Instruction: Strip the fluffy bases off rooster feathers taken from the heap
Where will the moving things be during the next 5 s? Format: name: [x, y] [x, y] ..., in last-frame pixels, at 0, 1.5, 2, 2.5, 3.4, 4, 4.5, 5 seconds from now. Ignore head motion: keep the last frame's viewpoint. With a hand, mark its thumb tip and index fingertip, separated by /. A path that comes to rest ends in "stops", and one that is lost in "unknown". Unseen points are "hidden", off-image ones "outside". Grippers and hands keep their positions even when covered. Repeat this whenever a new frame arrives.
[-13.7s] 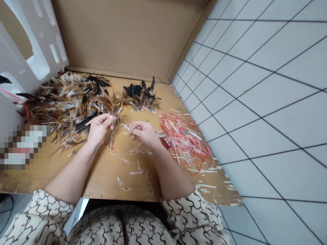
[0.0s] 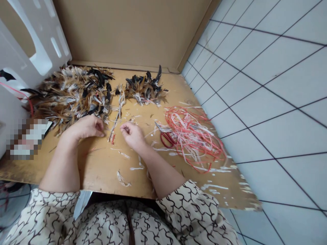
long black feather bunch: [91, 112] [91, 112] [91, 112] [91, 112] [91, 112] [90, 116] [88, 97] [84, 87]
left hand: [103, 135]/[102, 134] [110, 119]/[108, 119] [99, 121]/[96, 121] [114, 121]/[110, 123] [99, 117]/[100, 118] [80, 127]/[78, 126] [83, 116]/[81, 119] [90, 109]/[91, 109]
right hand: [122, 130]/[119, 130] [118, 130]/[121, 132] [120, 123]/[123, 129] [129, 118]/[130, 123] [131, 127]/[127, 130] [133, 128]/[126, 125] [131, 128]/[125, 127] [125, 132]/[119, 132]

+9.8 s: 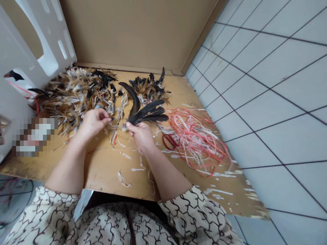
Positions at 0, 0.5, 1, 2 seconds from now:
long black feather bunch: [143, 112] [127, 118] [138, 114] [146, 110]
left hand: [111, 120]/[108, 120] [92, 120]/[90, 121] [126, 126]/[118, 125] [120, 119]/[120, 112]
right hand: [125, 122]/[128, 127] [122, 130]/[124, 134] [121, 126]/[126, 130] [127, 124]/[132, 123]

